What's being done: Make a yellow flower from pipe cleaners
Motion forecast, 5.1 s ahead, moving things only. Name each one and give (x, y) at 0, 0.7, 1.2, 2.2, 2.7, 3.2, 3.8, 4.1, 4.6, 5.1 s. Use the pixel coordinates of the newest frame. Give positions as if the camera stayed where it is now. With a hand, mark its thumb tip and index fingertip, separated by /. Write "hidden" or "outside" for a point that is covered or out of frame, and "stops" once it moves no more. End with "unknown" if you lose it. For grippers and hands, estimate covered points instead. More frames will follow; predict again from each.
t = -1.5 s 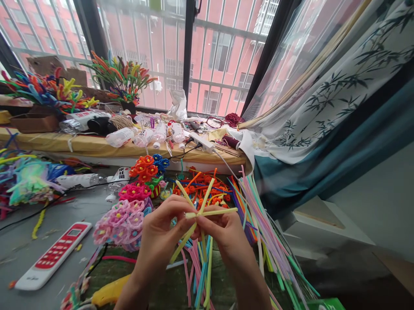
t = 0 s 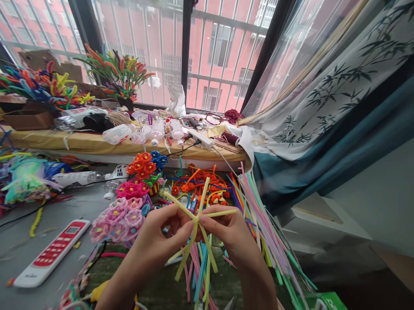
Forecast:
yellow pipe cleaner flower: (196, 220) (198, 215) (198, 216) (192, 207) (197, 208) (194, 205) (196, 206) (193, 213) (198, 207) (196, 213)
left hand: (195, 223)/(189, 238) (197, 220)/(193, 225) (196, 220)/(192, 227) (194, 211)/(191, 212) (187, 220)/(197, 216) (192, 204)/(187, 220) (194, 210)/(192, 214) (179, 217)/(194, 221) (186, 201)/(183, 224) (195, 215)/(190, 222)
right hand: (197, 220)/(193, 225) (196, 220)/(194, 222) (198, 215)/(192, 218) (192, 209)/(192, 213) (194, 210)/(197, 218) (198, 209)/(193, 213) (201, 212)/(193, 211) (191, 213)/(191, 223) (203, 211)/(196, 211) (205, 220)/(191, 215)

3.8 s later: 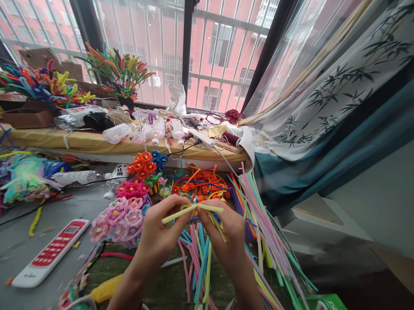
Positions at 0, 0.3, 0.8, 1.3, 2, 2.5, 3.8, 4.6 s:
yellow pipe cleaner flower: (197, 207) (194, 214) (199, 207) (197, 213) (195, 212) (203, 221) (197, 219) (198, 201)
left hand: (195, 210)/(193, 214) (180, 217)/(195, 222) (187, 201)/(183, 225) (196, 215)/(191, 222) (184, 216)/(193, 223) (193, 227)/(204, 237) (192, 216)/(196, 221) (185, 200)/(184, 199)
right hand: (202, 212)/(194, 211) (192, 213)/(192, 223) (204, 211)/(197, 212) (206, 220)/(192, 215) (199, 214)/(193, 220) (204, 223)/(200, 230) (196, 217)/(192, 225) (195, 206)/(195, 204)

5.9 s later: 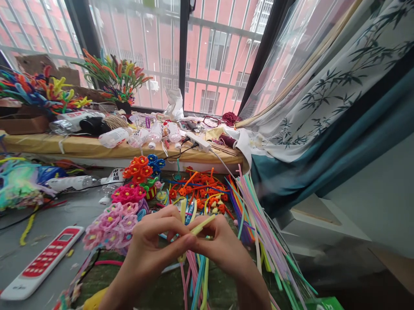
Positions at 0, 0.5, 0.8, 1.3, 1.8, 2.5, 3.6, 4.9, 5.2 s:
yellow pipe cleaner flower: (191, 229) (192, 221) (192, 222) (190, 223) (196, 211) (192, 214) (197, 210) (201, 215) (201, 215)
left hand: (195, 236)/(190, 249) (192, 232)/(183, 245) (191, 227)/(182, 246) (188, 227)/(175, 243) (184, 206)/(184, 213) (194, 214)/(190, 214) (191, 204)/(189, 226) (198, 213)/(198, 226) (201, 219)/(201, 219)
right hand: (176, 249)/(176, 247) (187, 221)/(190, 222) (192, 218)/(189, 230) (187, 229)/(190, 223) (194, 214)/(196, 210) (188, 223)/(194, 214) (197, 215)/(198, 202) (201, 222)/(200, 208) (199, 223)/(196, 214)

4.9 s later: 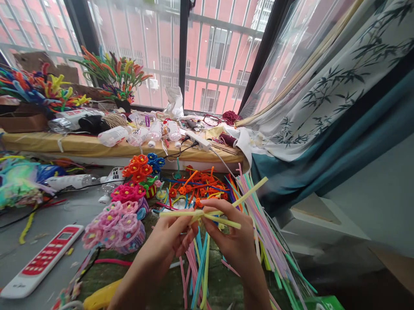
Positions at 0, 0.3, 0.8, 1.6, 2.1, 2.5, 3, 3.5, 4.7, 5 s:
yellow pipe cleaner flower: (201, 214) (201, 214) (199, 217) (196, 200) (205, 208) (203, 211) (199, 222) (202, 221) (205, 219) (206, 213)
left hand: (198, 212)/(198, 225) (201, 218)/(201, 218) (187, 227)/(202, 227) (193, 209)/(189, 225) (204, 217)/(201, 229) (204, 224)/(204, 237) (191, 216)/(190, 221) (190, 219)/(192, 223) (195, 219)/(192, 224) (199, 223)/(199, 220)
right hand: (201, 221)/(200, 207) (199, 222)/(196, 213) (198, 222)/(204, 211) (228, 196)/(227, 202) (203, 208)/(202, 216) (201, 215)/(201, 224) (201, 232)/(196, 236) (196, 239)/(200, 233) (201, 223)/(197, 227) (205, 214)/(206, 219)

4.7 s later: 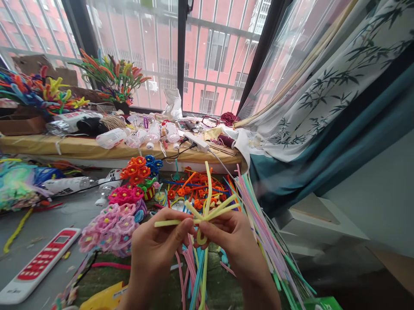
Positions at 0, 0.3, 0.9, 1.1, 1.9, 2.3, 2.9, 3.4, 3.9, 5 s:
yellow pipe cleaner flower: (201, 220) (202, 215) (197, 218) (195, 214) (195, 218) (194, 216) (195, 210) stops
left hand: (191, 221)/(189, 226) (196, 225)/(196, 222) (191, 222)/(191, 220) (188, 224)/(189, 222) (193, 226)/(182, 241) (189, 222)/(175, 237) (191, 210)/(187, 217) (196, 218)/(195, 220) (194, 217)/(192, 221) (194, 215)/(193, 216)
right hand: (197, 225)/(194, 229) (201, 216)/(203, 221) (193, 225)/(196, 223) (194, 218)/(207, 208) (191, 223)/(195, 213) (196, 215)/(195, 215) (192, 213)/(197, 210) (197, 211)/(202, 207) (196, 214)/(199, 210) (193, 215)/(200, 204)

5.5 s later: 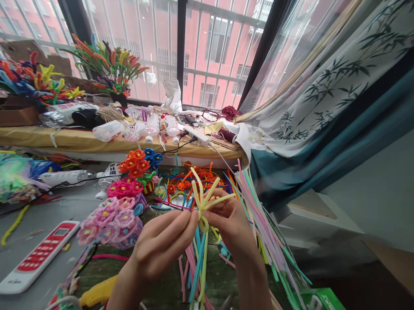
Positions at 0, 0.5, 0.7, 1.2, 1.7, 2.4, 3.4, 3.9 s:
left hand: (187, 228)/(200, 219) (200, 212)/(196, 218) (195, 212)/(195, 214) (190, 209)/(192, 215) (202, 212)/(199, 216) (191, 208)/(189, 216) (203, 217)/(199, 225) (191, 221)/(198, 225)
right hand: (201, 214)/(206, 199) (198, 215)/(201, 208) (199, 212)/(207, 205) (201, 213)/(206, 207) (205, 215)/(203, 217) (200, 220)/(197, 208) (197, 215)/(195, 217) (201, 219)/(206, 229)

